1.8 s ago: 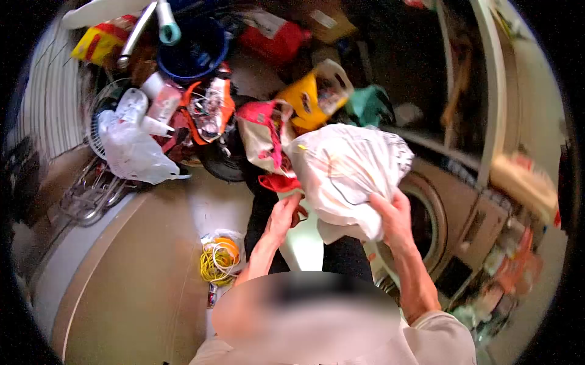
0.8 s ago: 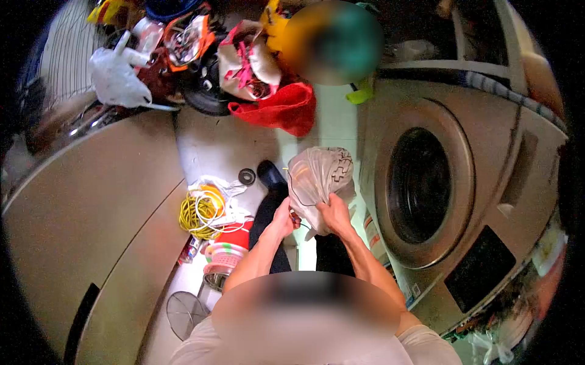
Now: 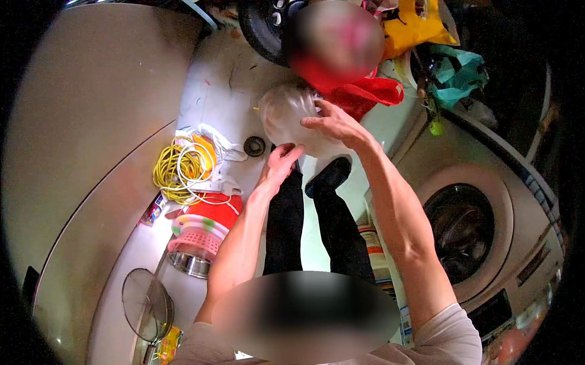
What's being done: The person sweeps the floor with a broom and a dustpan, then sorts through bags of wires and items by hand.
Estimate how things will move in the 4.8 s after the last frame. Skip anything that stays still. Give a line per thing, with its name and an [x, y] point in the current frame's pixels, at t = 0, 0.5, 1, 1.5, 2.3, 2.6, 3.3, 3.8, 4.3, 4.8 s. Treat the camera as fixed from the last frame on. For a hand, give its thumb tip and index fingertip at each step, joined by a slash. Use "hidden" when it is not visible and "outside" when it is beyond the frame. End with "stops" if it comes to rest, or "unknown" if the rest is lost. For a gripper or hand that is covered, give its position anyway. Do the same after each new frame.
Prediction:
white plastic bag: [297, 121] [291, 138] [260, 119] [262, 150] [303, 177] [313, 171] [338, 151] [310, 132] [338, 177] [344, 182]
flat wooden stick: hidden hidden hidden hidden hidden hidden hidden hidden [324, 153] [325, 181]
left hand: [301, 148]/[297, 150] [259, 149]/[260, 152] [247, 152]/[249, 155] [202, 127]/[223, 131] [250, 144]/[244, 155] [251, 136]/[243, 147] [291, 138]/[277, 146] [283, 129]/[280, 131] [304, 149]/[292, 153] [308, 165]/[300, 163]
right hand: [304, 122]/[311, 105] [332, 113]/[317, 98] [289, 118]/[310, 108] [300, 150]/[302, 146] [361, 166]/[361, 165] [379, 162]/[376, 163] [301, 124]/[297, 121] [300, 106]/[295, 100] [321, 171]/[322, 159] [347, 206]/[342, 198]

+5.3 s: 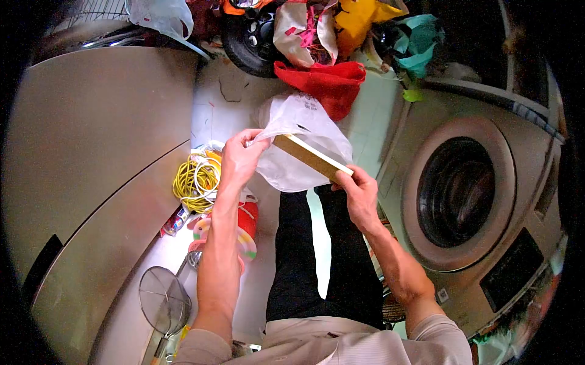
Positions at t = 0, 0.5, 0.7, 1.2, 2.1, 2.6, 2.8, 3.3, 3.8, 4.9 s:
white plastic bag: [302, 139] [306, 138] [300, 142] [307, 131] [267, 111] [263, 114] [275, 122] [302, 138] [307, 150] [310, 140]
flat wooden stick: [313, 158] [313, 162] [330, 166] hidden hidden hidden hidden hidden hidden [259, 206]
left hand: [265, 140]/[265, 134] [272, 141]/[275, 140] [255, 124]/[258, 129] [264, 128]/[262, 131] [239, 102]/[238, 104] [238, 105]/[237, 107] [242, 112]/[239, 112] [262, 117]/[256, 120] [265, 110]/[257, 112] [270, 201]/[279, 197]
right hand: [339, 173]/[335, 172] [344, 169]/[336, 173] [350, 176]/[346, 178] [298, 145]/[299, 145] [285, 116]/[286, 113] [283, 119]/[285, 116] [286, 125]/[287, 123] [299, 153]/[303, 152] [296, 156]/[297, 156] [288, 232]/[282, 217]

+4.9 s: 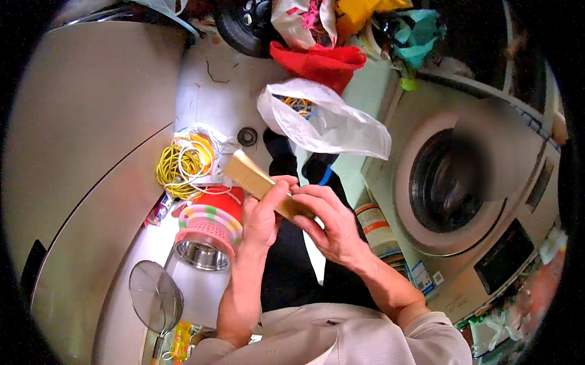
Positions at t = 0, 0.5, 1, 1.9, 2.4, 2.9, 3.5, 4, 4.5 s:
white plastic bag: [322, 119] [288, 113] [258, 110] [247, 114] [270, 123] [307, 130] [322, 130] [321, 125] [321, 116]
flat wooden stick: [268, 189] [290, 121] [277, 161] [251, 154] [230, 113] [261, 90] [279, 84] [272, 93] [262, 94]
coil of white wire: hidden hidden hidden hidden hidden [322, 132] [327, 127] [323, 131] [304, 137]
left hand: [280, 183]/[287, 179] [288, 130]/[286, 135] [282, 162]/[273, 155] [260, 153]/[257, 156] [247, 124]/[250, 137] [275, 107]/[267, 115] [293, 99]/[285, 104] [290, 100]/[284, 104] [281, 95]/[277, 101]
right hand: [301, 216]/[297, 199] [288, 152]/[285, 137] [264, 117]/[263, 104] [262, 122]/[262, 108] [287, 141]/[285, 130] [327, 127]/[321, 124] [345, 113]/[331, 113] [342, 134]/[327, 129] [330, 160]/[321, 151]

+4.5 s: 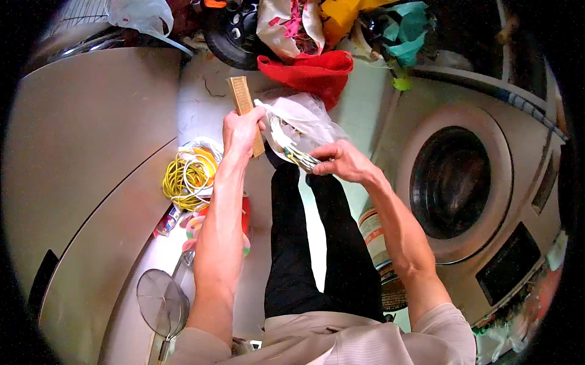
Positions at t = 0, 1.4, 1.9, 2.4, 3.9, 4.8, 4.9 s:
white plastic bag: [303, 128] [301, 128] [301, 129] [293, 121] [302, 161] [379, 107] [379, 105]
flat wooden stick: [245, 111] [240, 120] [237, 114] [236, 92] [266, 177] [326, 184] [292, 187]
coil of white wire: [292, 149] [287, 162] [289, 159] [325, 118] [318, 147] hidden hidden
left hand: [262, 111]/[260, 116] [257, 122]/[259, 120] [257, 118]/[255, 116] [260, 97]/[252, 102] [292, 187]/[283, 192] [349, 195]/[346, 200] [308, 177]/[313, 185]
right hand: [314, 173]/[306, 163] [317, 195]/[308, 189] [326, 193]/[316, 186] [354, 135]/[347, 123] [359, 160]/[355, 154] [391, 128]/[392, 107] [339, 170]/[339, 145]

